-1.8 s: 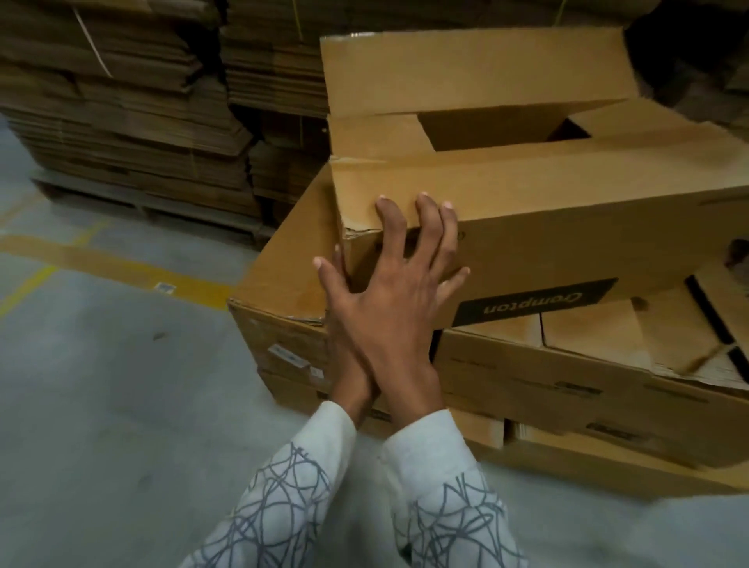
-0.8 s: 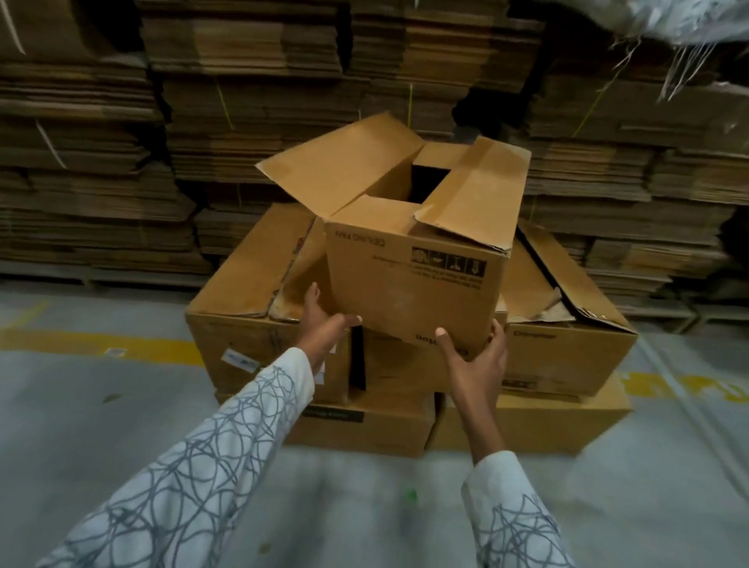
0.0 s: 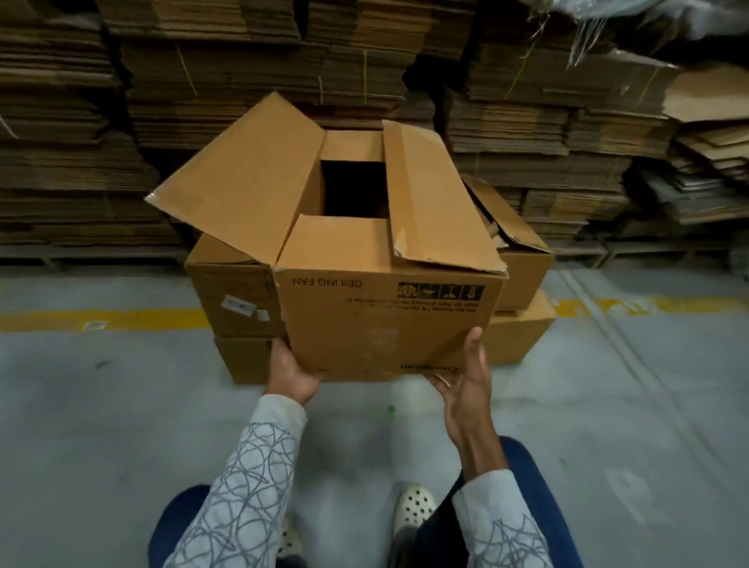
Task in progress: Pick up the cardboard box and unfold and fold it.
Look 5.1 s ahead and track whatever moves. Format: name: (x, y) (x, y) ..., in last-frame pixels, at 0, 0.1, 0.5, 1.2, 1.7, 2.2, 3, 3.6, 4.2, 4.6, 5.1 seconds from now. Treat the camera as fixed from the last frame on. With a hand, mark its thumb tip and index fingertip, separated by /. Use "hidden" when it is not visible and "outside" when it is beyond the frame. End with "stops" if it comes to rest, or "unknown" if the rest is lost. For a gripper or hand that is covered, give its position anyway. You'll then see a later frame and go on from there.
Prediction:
Crompton ceiling fan cardboard box: (369, 246) (372, 268) (452, 318) (573, 422) (595, 453) (633, 508) (505, 476) (514, 450) (489, 450) (498, 455) (482, 447)
left hand: (291, 318)/(314, 309) (300, 338)/(330, 326) (319, 371)/(364, 337) (486, 461)/(450, 413) (572, 485)/(468, 418) (566, 526)/(496, 474) (433, 403)/(411, 397) (459, 427)/(416, 378) (353, 412)/(349, 434) (435, 441)/(426, 446) (390, 448)/(406, 461)
right hand: (472, 325)/(464, 322) (477, 341)/(473, 335) (552, 394)/(560, 376) (628, 557)/(634, 549) outside outside (493, 557)/outside (471, 504)/(493, 477) (473, 516)/(463, 489) (489, 535)/(468, 550) (479, 518)/(458, 516)

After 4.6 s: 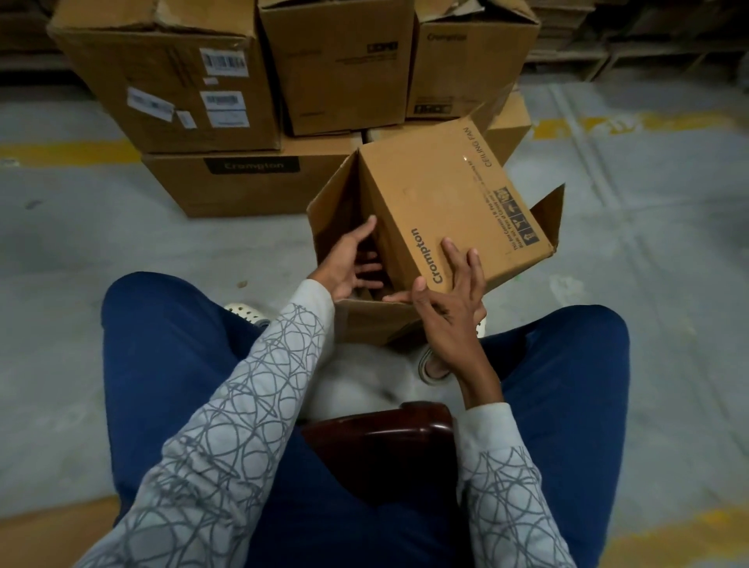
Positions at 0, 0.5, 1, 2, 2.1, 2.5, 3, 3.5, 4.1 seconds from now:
Crompton ceiling fan cardboard box: (435, 223) (421, 219) (413, 215) (409, 217) (410, 214) (429, 178) (396, 194) (372, 256) (365, 268)
left hand: (377, 221)/(372, 236) (333, 234)/(352, 250) (307, 175)/(320, 176) (343, 302)/(342, 321) (347, 303)/(346, 322) (335, 272)/(334, 262) (411, 279)/(390, 271) (367, 305)/(299, 286) (269, 259)/(245, 247)
right hand: (414, 278)/(396, 292) (408, 269)/(391, 273) (364, 303)/(416, 226) (420, 278)/(422, 234) (420, 259)/(426, 232) (488, 208)/(476, 249) (535, 243)/(504, 270) (469, 289)/(452, 306) (462, 295)/(453, 311)

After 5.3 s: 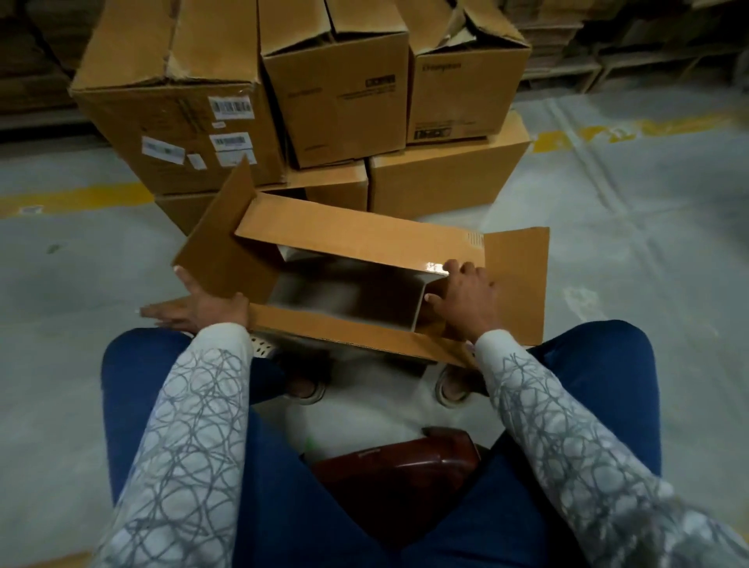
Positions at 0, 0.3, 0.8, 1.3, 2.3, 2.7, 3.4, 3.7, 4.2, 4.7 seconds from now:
Crompton ceiling fan cardboard box: (363, 281) (364, 283) (355, 283) (359, 284) (325, 306) (336, 309) (313, 328) (326, 314) (354, 318) (453, 293)
left hand: (240, 294)/(182, 271) (237, 295)/(168, 286) (404, 344)/(395, 348) (319, 334)/(320, 335) (296, 334)/(277, 331) (262, 294)/(280, 289) (335, 323)/(327, 313) (321, 307)/(304, 294) (318, 317)/(304, 312) (541, 390)/(508, 361)
right hand: (427, 296)/(449, 270) (446, 292)/(450, 248) (464, 259)/(453, 237) (507, 268)/(492, 253) (454, 304)/(449, 297) (456, 324)/(454, 302) (415, 425)/(399, 398) (496, 294)/(468, 298) (504, 286)/(492, 278) (646, 302)/(630, 291)

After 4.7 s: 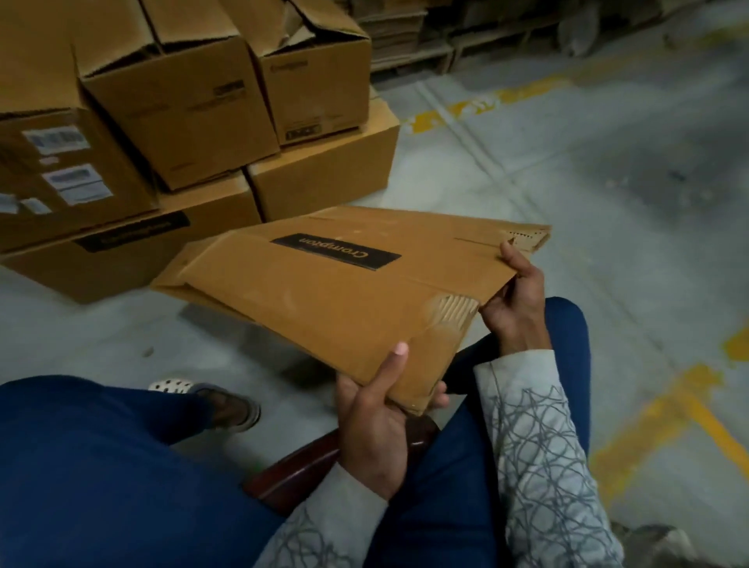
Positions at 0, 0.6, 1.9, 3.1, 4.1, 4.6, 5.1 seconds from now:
Crompton ceiling fan cardboard box: (357, 281) (621, 257) (382, 266) stops
cardboard box with white barcode labels: (53, 135) (53, 135) (53, 135) (53, 135) (22, 128) (56, 190) (191, 317)
left hand: (404, 348)/(383, 330) (439, 285)/(434, 270) (420, 264)/(417, 266) (135, 247)/(142, 241) outside (40, 289)/outside outside
right hand: (495, 248)/(487, 242) (560, 308)/(567, 307) (457, 279)/(448, 279) (219, 255)/(212, 258) (65, 176)/(116, 133) (91, 215)/(172, 173) (209, 245)/(256, 166)

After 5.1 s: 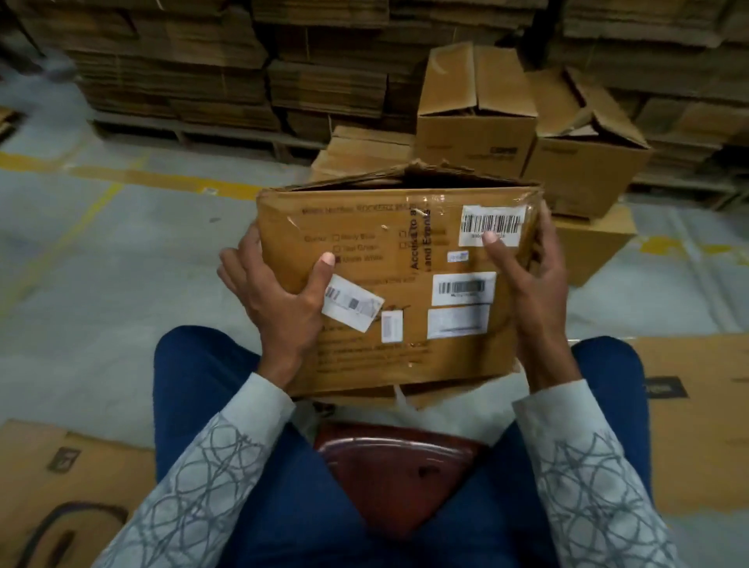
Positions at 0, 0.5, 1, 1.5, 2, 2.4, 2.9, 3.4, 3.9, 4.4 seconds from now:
cardboard box with white barcode labels: (398, 287) (482, 318) (468, 256) (428, 234) (433, 238) (434, 239) (441, 253) (471, 284) (458, 280) (452, 288)
left hand: (327, 255)/(265, 229) (428, 253)/(405, 223) (399, 250)/(375, 218) (388, 271)/(354, 247) (391, 266)/(358, 247) (382, 289)/(382, 304) (420, 282)/(414, 290) (414, 292)/(417, 296) (415, 269)/(423, 279) (383, 266)/(398, 286)
right hand: (487, 234)/(538, 202) (539, 306)/(590, 296) (501, 272)/(537, 257) (404, 321)/(412, 313) (395, 340)/(405, 334) (383, 334)/(392, 331) (365, 355)/(373, 351) (320, 357)/(323, 356) (504, 285)/(509, 301) (536, 303)/(504, 328)

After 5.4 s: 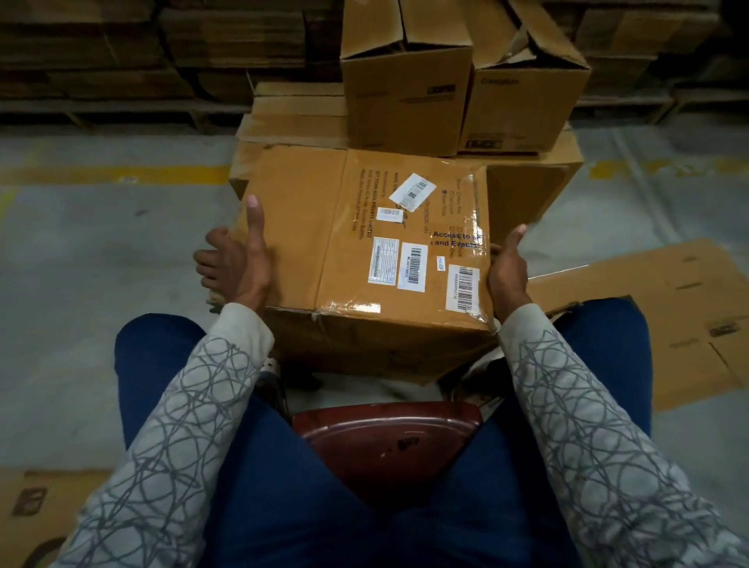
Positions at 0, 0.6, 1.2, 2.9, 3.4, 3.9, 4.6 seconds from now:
cardboard box with white barcode labels: (374, 258) (372, 258) (375, 258) (366, 237) (379, 235) (391, 233) (390, 241)
left hand: (252, 202)/(228, 230) (243, 217)/(225, 241) (252, 226)/(228, 250) (308, 203)/(256, 207) unknown
right hand: (523, 222)/(475, 247) (495, 223)/(450, 251) (486, 215)/(474, 249) (364, 242)/(367, 234) unknown

